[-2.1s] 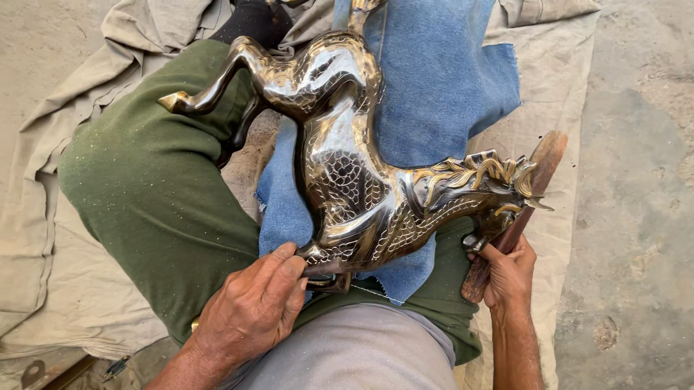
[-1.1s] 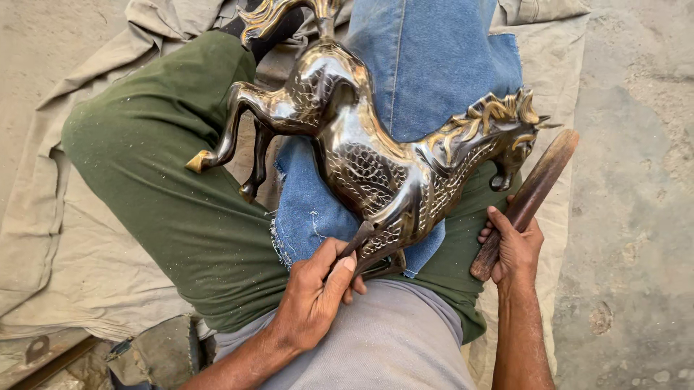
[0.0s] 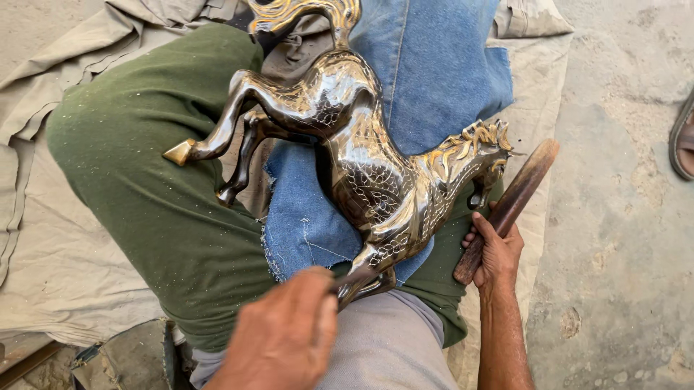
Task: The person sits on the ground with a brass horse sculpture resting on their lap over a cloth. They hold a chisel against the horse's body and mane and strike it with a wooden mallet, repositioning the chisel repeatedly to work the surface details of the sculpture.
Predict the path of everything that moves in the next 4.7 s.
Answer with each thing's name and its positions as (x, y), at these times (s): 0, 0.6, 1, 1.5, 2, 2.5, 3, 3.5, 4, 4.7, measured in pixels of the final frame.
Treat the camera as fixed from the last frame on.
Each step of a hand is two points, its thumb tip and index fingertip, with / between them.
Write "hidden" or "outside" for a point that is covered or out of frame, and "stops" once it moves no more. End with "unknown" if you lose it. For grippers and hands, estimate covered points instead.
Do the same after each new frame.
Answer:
brass horse sculpture: (363, 155) (355, 170) (358, 165) (366, 165) (332, 171) (338, 166) stops
small metal chisel: (345, 282) (318, 282) (358, 280) (364, 260) (336, 273) (444, 224) (444, 228) (454, 248) (447, 217) (391, 204)
wooden mallet stick: (507, 210) (511, 215) (515, 218) (542, 214) (520, 187) (549, 255) (503, 285) (526, 306) (531, 261) (534, 189)
left hand: (328, 298)/(322, 280) (325, 303)/(325, 281) (347, 282)/(357, 253) (373, 285)/(374, 265) (355, 294)/(347, 286) (422, 241)/(449, 212) (422, 230)/(452, 220) (432, 242)/(441, 240) (411, 224)/(429, 211) (394, 229)/(387, 191)
right hand: (475, 215)/(488, 204) (487, 219)/(489, 219) (488, 224)/(490, 220) (488, 233)/(507, 209) (462, 220)/(485, 196) (505, 276)/(533, 254) (451, 314)/(466, 309) (462, 304)/(475, 302) (475, 292)/(487, 277) (513, 255)/(522, 239)

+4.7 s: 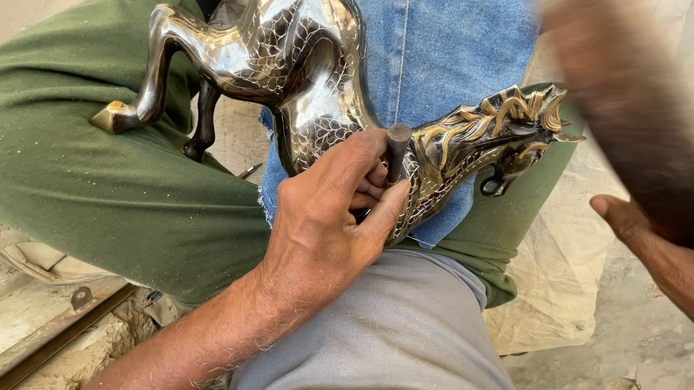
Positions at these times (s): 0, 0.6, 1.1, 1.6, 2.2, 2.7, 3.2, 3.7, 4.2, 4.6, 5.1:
small metal chisel: (396, 157) (431, 158) (470, 182) (488, 226) (405, 146) (365, 147) (375, 154) (425, 152) (449, 163) (461, 167) (463, 173)
wooden mallet stick: (634, 114) (674, 101) (644, 222) (522, 260) (625, 238) (562, 64) (514, 129) (546, 138) (625, 239) (570, 214) (617, 222)
left hand: (402, 190)/(389, 138) (418, 192)/(429, 138) (422, 196)/(465, 169) (448, 214)/(439, 217) (404, 188)/(400, 129) (388, 177)/(363, 138) (390, 178)/(367, 133) (409, 189)/(416, 131) (423, 194)/(456, 135) (425, 200)/(472, 151) (423, 175)/(474, 159)
right hand: (588, 209)/(605, 186) (577, 185)/(595, 148) (549, 249)/(570, 231) (487, 282)/(503, 281) (585, 241)/(621, 220) (604, 172)/(619, 169) (598, 147)/(616, 149) (613, 176)/(635, 183) (586, 221)/(625, 198) (505, 260)/(527, 247) (528, 250)/(546, 242)

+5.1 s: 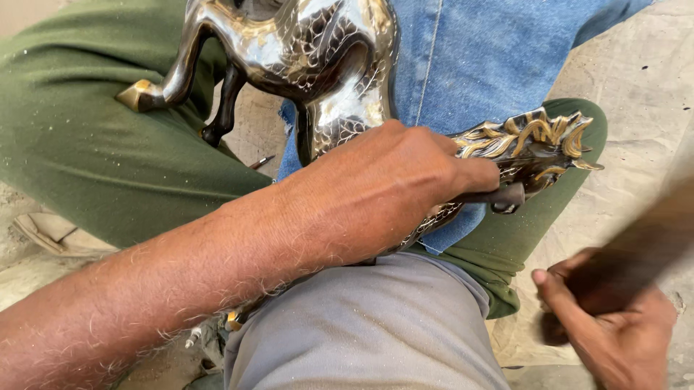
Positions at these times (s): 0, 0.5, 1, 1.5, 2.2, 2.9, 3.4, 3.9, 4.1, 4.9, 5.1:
small metal chisel: (483, 196) (438, 158) (393, 158) (392, 168) (488, 182) (473, 168) (432, 147) (404, 143) (411, 149) (463, 169) (477, 179)
wooden mallet stick: (629, 258) (678, 149) (534, 104) (543, 139) (579, 217) (663, 218) (679, 89) (590, 69) (650, 76) (569, 163) (562, 195)
left hand: (442, 193)/(494, 183) (417, 195)/(437, 141) (404, 195)/(387, 149) (405, 196)/(387, 160) (448, 210)/(500, 166) (432, 193)/(480, 148) (421, 186)/(428, 129) (415, 183)/(396, 137) (422, 179)/(407, 126) (434, 203)/(465, 149) (439, 206)/(479, 159)
right hand: (535, 275)/(554, 269) (585, 217)/(606, 198) (585, 180)/(597, 152) (610, 195)/(624, 161) (515, 273)/(531, 257) (586, 239)/(622, 204) (626, 184)/(638, 135) (641, 154)/(644, 131) (631, 154)/(619, 145) (576, 222)/(596, 179) (572, 252)/(589, 219)

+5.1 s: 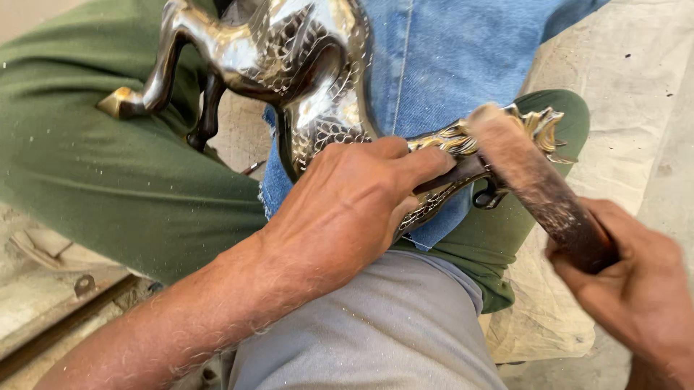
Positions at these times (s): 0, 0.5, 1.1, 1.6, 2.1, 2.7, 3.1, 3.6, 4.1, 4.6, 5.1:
small metal chisel: (450, 177) (471, 186) (474, 207) (453, 166) (378, 160) (385, 155) (400, 151) (437, 173) (482, 198) (457, 161) (468, 172)
wooden mallet stick: (542, 190) (571, 229) (612, 261) (628, 182) (667, 130) (653, 49) (543, 98) (581, 187) (592, 243) (607, 260) (560, 216)
left hand: (415, 204)/(450, 157) (430, 213)/(474, 171) (438, 198)/(478, 194) (418, 190)/(453, 150) (396, 188)/(375, 147) (400, 188)/(379, 146) (406, 189)/(394, 139) (422, 198)/(440, 145) (439, 212)/(497, 185) (426, 196)/(467, 146) (430, 188)/(475, 155)
right hand: (554, 246)/(568, 212) (517, 276)/(540, 252) (524, 263)/(555, 246) (546, 249)/(562, 215) (611, 221)/(631, 202) (643, 168)/(650, 162) (628, 154)/(632, 156) (609, 238)/(633, 216) (515, 265)/(543, 259) (543, 265)/(590, 231) (502, 264)/(522, 250)

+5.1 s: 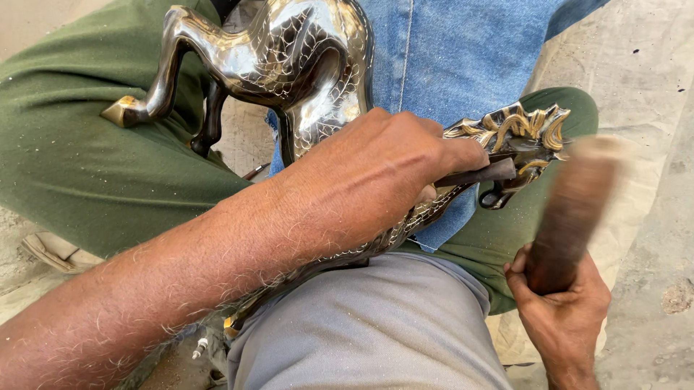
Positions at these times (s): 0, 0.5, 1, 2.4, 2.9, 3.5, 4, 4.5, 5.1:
small metal chisel: (473, 175) (480, 182) (436, 150) (372, 160) (416, 141) (477, 178) (466, 147) (453, 131) (482, 169)
wooden mallet stick: (569, 219) (548, 206) (646, 226) (525, 110) (566, 109) (652, 247) (649, 224) (692, 207) (636, 156)
left hand: (434, 192)/(480, 158) (437, 175)/(480, 164) (416, 184)/(439, 128) (398, 180)/(368, 143) (412, 183)/(408, 126) (427, 193)/(469, 166) (436, 184)/(466, 122) (429, 173)/(453, 107) (431, 174)/(484, 154)
right hand: (510, 267)/(531, 253) (520, 257)/(544, 237) (608, 204)/(653, 160) (651, 128)/(660, 130) (645, 154)/(655, 153) (568, 242)/(588, 236) (569, 242)/(600, 229) (628, 209)/(668, 203) (548, 225)/(570, 217)

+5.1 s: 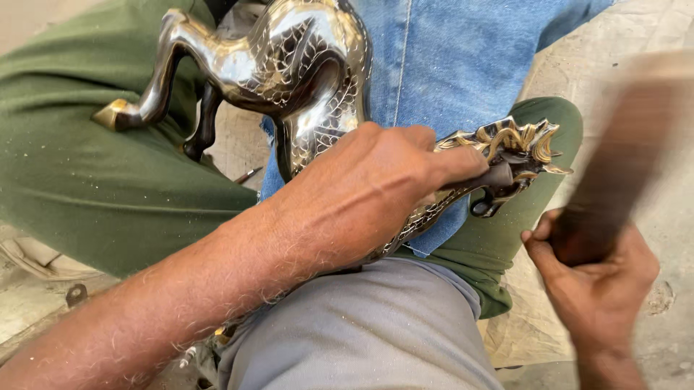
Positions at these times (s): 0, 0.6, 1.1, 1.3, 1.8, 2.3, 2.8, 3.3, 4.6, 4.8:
brass horse sculpture: (322, 119) (322, 119) (322, 119) (322, 119) (322, 119) (322, 119) (322, 119) (322, 119) (331, 70) (314, 21)
small metal chisel: (475, 180) (454, 164) (399, 153) (398, 155) (447, 167) (458, 168) (463, 178) (482, 232) (332, 206) (318, 156)
wooden mallet stick: (616, 168) (545, 156) (663, 197) outside (664, 265) (668, 273) (670, 243) (578, 276) (671, 104) (678, 36)
left hand: (426, 185)/(477, 165) (416, 189)/(459, 144) (403, 186)/(392, 135) (400, 187)/(389, 138) (430, 200)/(459, 139) (428, 203)/(461, 142) (427, 208)/(467, 158) (444, 220)/(486, 227) (320, 230)/(310, 210) (314, 188)/(298, 181)
right hand: (535, 232)/(556, 225) (560, 216)/(578, 196) (631, 180)/(645, 163) (648, 192)/(665, 173) (632, 222)/(661, 200) (594, 259)/(628, 246) (589, 277)/(612, 267) (513, 281)/(535, 282) (558, 124)/(592, 110) (563, 67)/(591, 58)

